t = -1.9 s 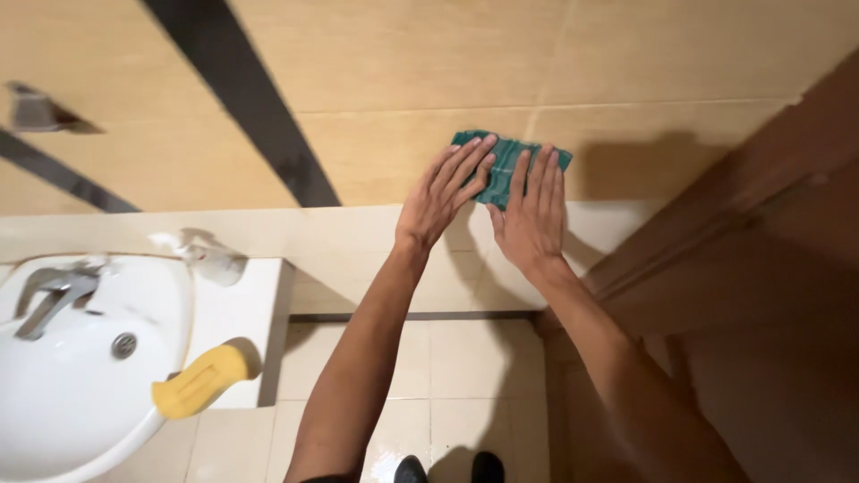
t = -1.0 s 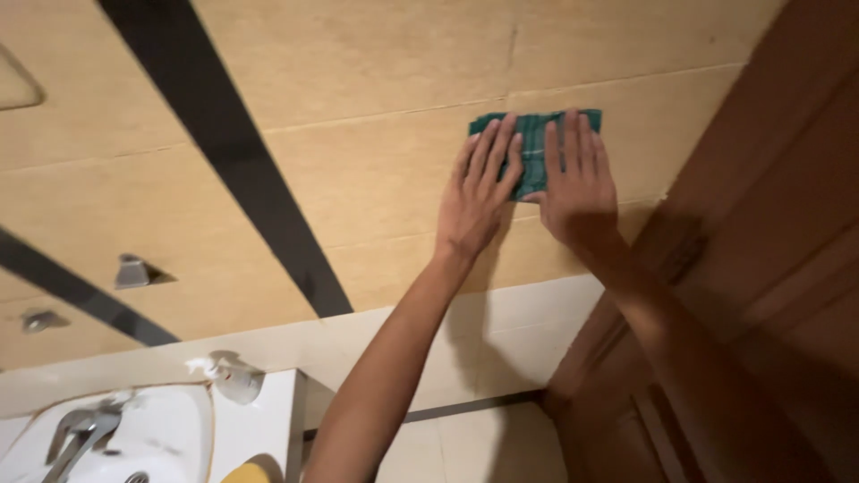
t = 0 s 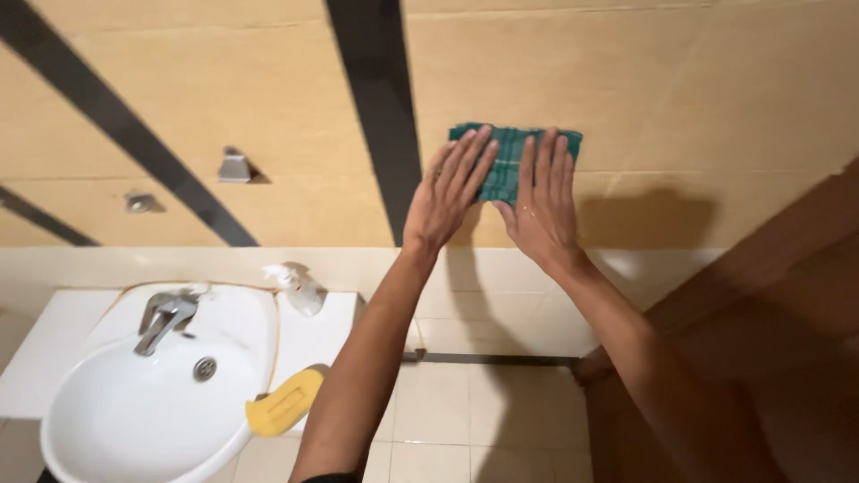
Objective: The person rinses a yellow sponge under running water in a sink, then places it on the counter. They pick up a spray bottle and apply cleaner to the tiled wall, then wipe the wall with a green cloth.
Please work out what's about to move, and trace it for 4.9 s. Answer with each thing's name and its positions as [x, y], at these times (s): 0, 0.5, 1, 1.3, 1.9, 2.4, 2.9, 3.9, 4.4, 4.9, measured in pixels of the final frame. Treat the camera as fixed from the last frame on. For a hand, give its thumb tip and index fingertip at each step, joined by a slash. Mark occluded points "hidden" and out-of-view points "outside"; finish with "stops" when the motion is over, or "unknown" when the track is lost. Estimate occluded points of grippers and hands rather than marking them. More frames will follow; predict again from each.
green plaid cloth: [513, 162] [397, 188] [389, 220] [392, 235] [387, 250] [466, 234] [598, 228] [453, 230] [378, 248] [441, 247]
left hand: [475, 185]/[492, 138] [391, 215]/[374, 177] [386, 245]/[368, 216] [393, 255]/[373, 231] [400, 271]/[370, 247] [467, 261]/[451, 225] [573, 249]/[595, 214] [442, 255]/[432, 223] [379, 272]/[355, 247] [441, 274]/[423, 241]
right hand: [493, 204]/[534, 140] [405, 223]/[389, 172] [394, 245]/[379, 211] [396, 260]/[384, 228] [397, 279]/[380, 246] [462, 258]/[469, 223] [579, 246]/[612, 219] [442, 247]/[454, 214] [382, 271]/[369, 241] [444, 272]/[440, 239]

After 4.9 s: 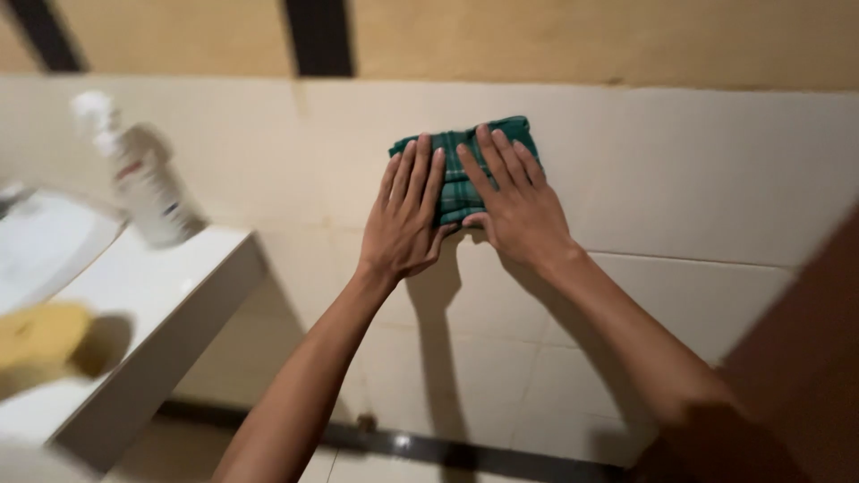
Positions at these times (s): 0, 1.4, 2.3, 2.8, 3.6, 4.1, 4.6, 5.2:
green plaid cloth: [464, 170] [686, 207] [376, 205] [512, 217] [797, 234] [579, 249] [391, 240] [385, 254]
left hand: [460, 223]/[435, 149] [652, 258]/[672, 169] [381, 245]/[348, 185] [492, 255]/[485, 195] [738, 264]/[806, 194] [553, 294]/[559, 223] [381, 275]/[359, 217] [398, 296]/[354, 248]
right hand: [465, 225]/[464, 148] [636, 251]/[709, 175] [387, 245]/[376, 181] [513, 261]/[520, 197] [746, 271]/[831, 213] [548, 291]/[594, 233] [373, 287]/[386, 216] [392, 303]/[369, 244]

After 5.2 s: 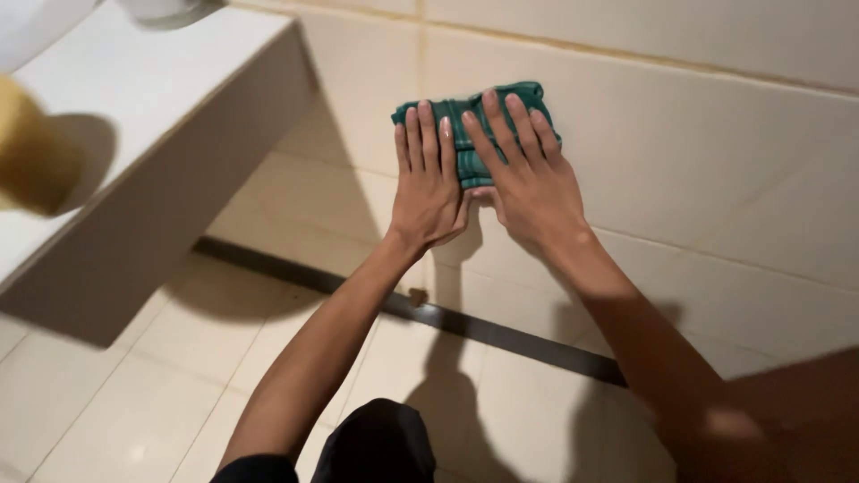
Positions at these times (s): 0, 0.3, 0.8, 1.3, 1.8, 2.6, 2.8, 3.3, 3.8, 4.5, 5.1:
green plaid cloth: [476, 134] [644, 136] outside outside [658, 108] [411, 139] [508, 141] outside outside [645, 137] [446, 177]
left hand: [477, 187]/[440, 120] [617, 193]/[620, 112] outside outside [590, 156]/[649, 59] [430, 192]/[379, 135] [506, 202]/[475, 135] outside outside [556, 169]/[624, 102] [439, 218]/[413, 168]
right hand: [474, 193]/[469, 116] [612, 200]/[663, 113] outside [852, 260]/outside [579, 168]/[685, 81] [435, 188]/[395, 120] [521, 201]/[500, 122] outside outside [612, 192]/[674, 102] [483, 206]/[434, 160]

